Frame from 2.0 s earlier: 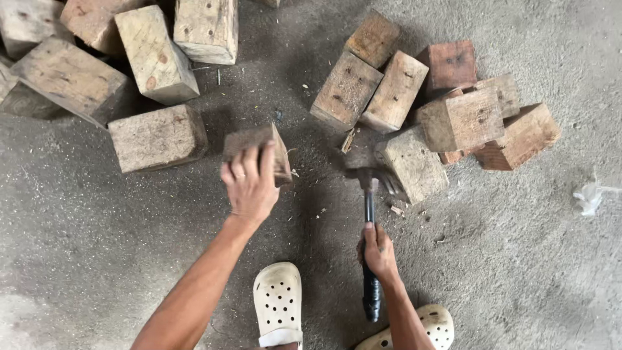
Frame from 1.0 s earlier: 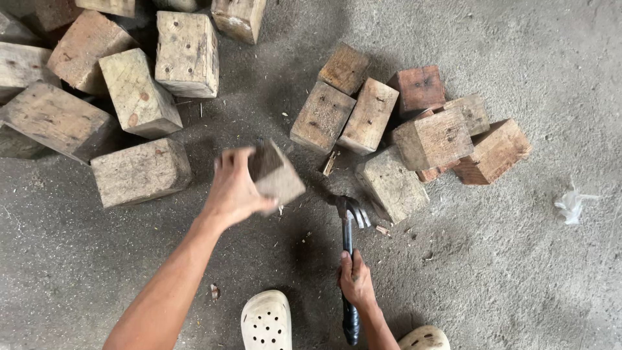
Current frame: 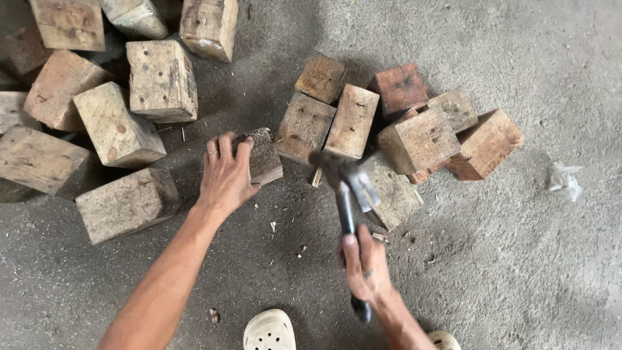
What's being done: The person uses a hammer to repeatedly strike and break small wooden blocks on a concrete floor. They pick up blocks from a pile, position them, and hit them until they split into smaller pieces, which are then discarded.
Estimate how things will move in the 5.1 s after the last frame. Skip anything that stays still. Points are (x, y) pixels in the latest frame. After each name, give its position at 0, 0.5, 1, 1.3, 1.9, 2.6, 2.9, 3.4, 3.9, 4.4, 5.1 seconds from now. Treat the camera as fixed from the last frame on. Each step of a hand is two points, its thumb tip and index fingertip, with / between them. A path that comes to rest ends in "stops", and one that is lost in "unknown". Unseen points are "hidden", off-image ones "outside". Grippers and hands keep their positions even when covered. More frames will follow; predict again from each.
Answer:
claw hammer with black grip: (347, 222) (325, 180) (338, 188) (338, 190) (341, 188) (365, 217) (346, 222) (332, 210) (314, 194) (318, 197) (409, 230)
small brown wooden block with dark stains: (256, 157) (251, 155) (231, 172) (267, 149) (265, 151) (264, 172) (250, 164) (253, 164) stops
left hand: (258, 190)/(247, 142) (253, 190)/(241, 141) (236, 210)/(216, 148) (264, 189)/(253, 127) (262, 192)/(252, 129) (263, 205)/(240, 142) (248, 199)/(233, 138) (254, 197)/(246, 142) (253, 198)/(243, 144) (252, 198)/(242, 144) (251, 194)/(252, 132)
right hand: (350, 235)/(344, 245) (327, 190)/(338, 201) (336, 195)/(344, 206) (334, 196)/(341, 207) (337, 193)/(343, 203) (361, 221)/(354, 233) (345, 230)/(341, 244) (326, 227)/(330, 224) (313, 205)/(319, 216) (317, 205)/(326, 217) (356, 257)/(348, 236)

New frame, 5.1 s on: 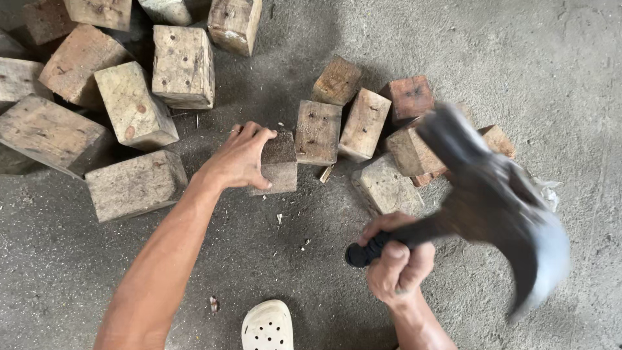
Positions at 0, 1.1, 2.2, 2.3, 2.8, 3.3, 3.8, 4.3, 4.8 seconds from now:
claw hammer with black grip: (442, 224) (347, 249) (370, 254) (387, 250) (396, 263) (426, 297) (402, 230) (399, 207) (417, 180)
small brown wooden block with dark stains: (274, 163) (286, 218) (304, 196) (307, 196) (312, 195) (315, 196) stops
left hand: (268, 193)/(273, 134) (260, 225)/(258, 191) (322, 223)/(277, 195) (320, 224)/(278, 194) (323, 226)/(284, 192) (324, 226)/(286, 192) (325, 224)/(287, 190) (326, 225)/(288, 190) (324, 226)/(293, 187)
right hand: (394, 247)/(382, 229) (344, 256)/(340, 268) (368, 271)/(362, 273) (378, 274)/(371, 271) (382, 288)/(378, 283) (383, 295)/(383, 284) (397, 251)/(386, 257) (400, 196)/(393, 221) (418, 168)/(408, 195)

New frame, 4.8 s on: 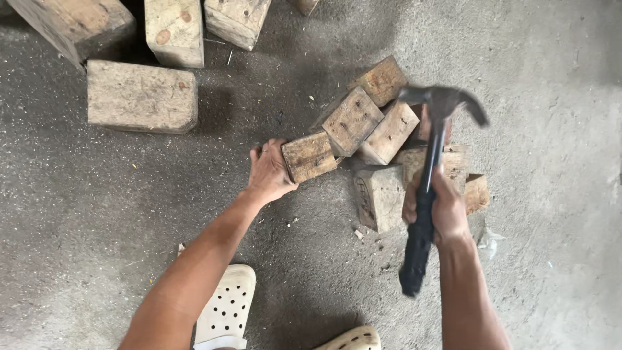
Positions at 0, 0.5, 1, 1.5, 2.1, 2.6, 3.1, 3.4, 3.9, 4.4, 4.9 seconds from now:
claw hammer with black grip: (429, 178) (454, 162) (413, 149) (411, 141) (364, 175) (374, 224) (346, 224) (336, 228) (326, 225) (309, 233) (329, 242)
small brown wooden block with dark stains: (309, 157) (309, 158) (312, 159) (314, 161) (311, 155) (304, 161) (285, 161) (279, 159) (274, 158) (268, 170) (278, 175)
left hand: (299, 190)/(287, 141) (300, 190)/(286, 142) (300, 191)/(289, 141) (304, 188)/(287, 142) (297, 188)/(287, 140) (292, 190)/(287, 140) (270, 179)/(279, 136) (265, 182)/(274, 136) (263, 187)/(269, 136) (262, 185)/(266, 134) (262, 199)/(280, 144)
right hand: (434, 169)/(414, 188) (452, 163)/(425, 183) (410, 170)/(398, 187) (409, 165)/(403, 190) (364, 191)/(372, 200) (372, 229)/(368, 238) (335, 233)/(330, 227) (333, 234)/(325, 242) (323, 234)/(314, 237) (307, 235)/(301, 245) (323, 252)/(314, 257)

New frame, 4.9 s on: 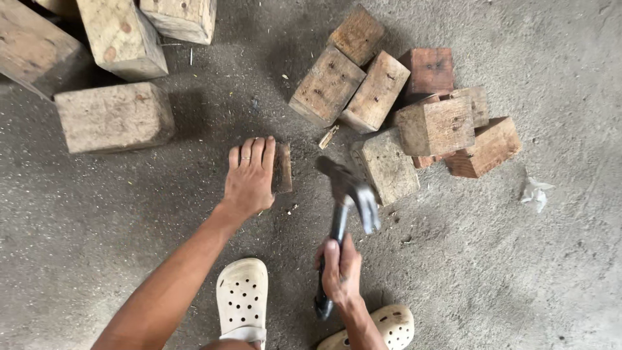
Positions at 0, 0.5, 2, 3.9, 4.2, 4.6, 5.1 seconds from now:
claw hammer with black grip: (337, 228) (329, 236) (331, 214) hidden hidden (318, 179) (323, 207)
small brown wooden block with dark stains: (274, 168) (272, 162) (258, 159) (248, 182) (241, 153) (232, 181) (250, 151)
left hand: (265, 195)/(266, 137) (264, 188)/(264, 132) (247, 186)/(251, 139) (278, 209)/(268, 192) (246, 175)/(218, 116) (220, 208)/(220, 157) (253, 186)/(238, 130)
right hand: (330, 241)/(324, 246) (318, 246)/(319, 246) (324, 227)/(321, 235) unknown

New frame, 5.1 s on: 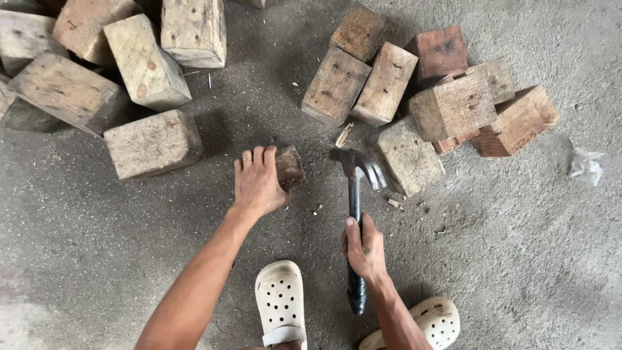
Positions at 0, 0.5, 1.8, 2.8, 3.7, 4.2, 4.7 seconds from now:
claw hammer with black grip: (355, 214) (341, 213) (359, 221) (360, 202) (349, 218) (359, 216) (360, 220)
small brown wooden block with dark stains: (282, 167) (283, 169) (312, 184) (295, 182) (285, 137) (367, 131) (378, 123)
left hand: (288, 199)/(269, 149) (287, 195)/(268, 147) (311, 204)/(290, 162) (278, 198)/(283, 157) (302, 169)/(255, 126) (350, 155)/(338, 101) (357, 150)/(361, 102)
right hand: (351, 219)/(348, 229) (342, 226)/(345, 232) (359, 217)/(351, 231) (359, 214)/(363, 228) (347, 224)/(357, 226) (355, 219)/(362, 227) (356, 223)/(364, 227)

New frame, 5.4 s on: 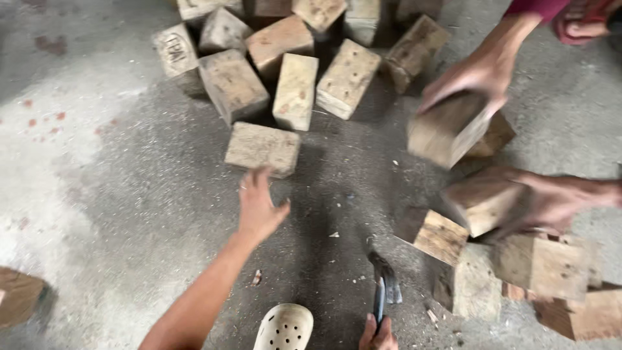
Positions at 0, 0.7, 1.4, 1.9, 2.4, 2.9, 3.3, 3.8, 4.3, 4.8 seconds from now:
claw hammer with black grip: (379, 306) (376, 295) (442, 292) (431, 310) (402, 313) (429, 287) (582, 322) (440, 270) (411, 273) (427, 281)
large pale wooden block with EPAL stamp: (262, 149) (295, 206) (365, 219) (345, 227) (355, 207) (362, 219) (364, 217) (359, 217) (364, 225) (370, 223)
left hand: (291, 204)/(273, 165) (282, 241)/(280, 177) (353, 248)/(353, 191) (321, 224)/(333, 212) (345, 249)/(340, 191) (345, 253)/(340, 192) (345, 252)/(343, 193) (349, 259)/(341, 197) (347, 259)/(342, 195) (353, 259)/(347, 196)
right hand: (371, 311)/(379, 317) (372, 299)/(383, 302) (437, 295)/(434, 297) (425, 316)/(413, 317) (397, 317)/(390, 324) (411, 300)/(399, 299) (542, 338)/(500, 330) (434, 285)/(424, 287) (397, 275)/(395, 283) (414, 268)/(413, 269)

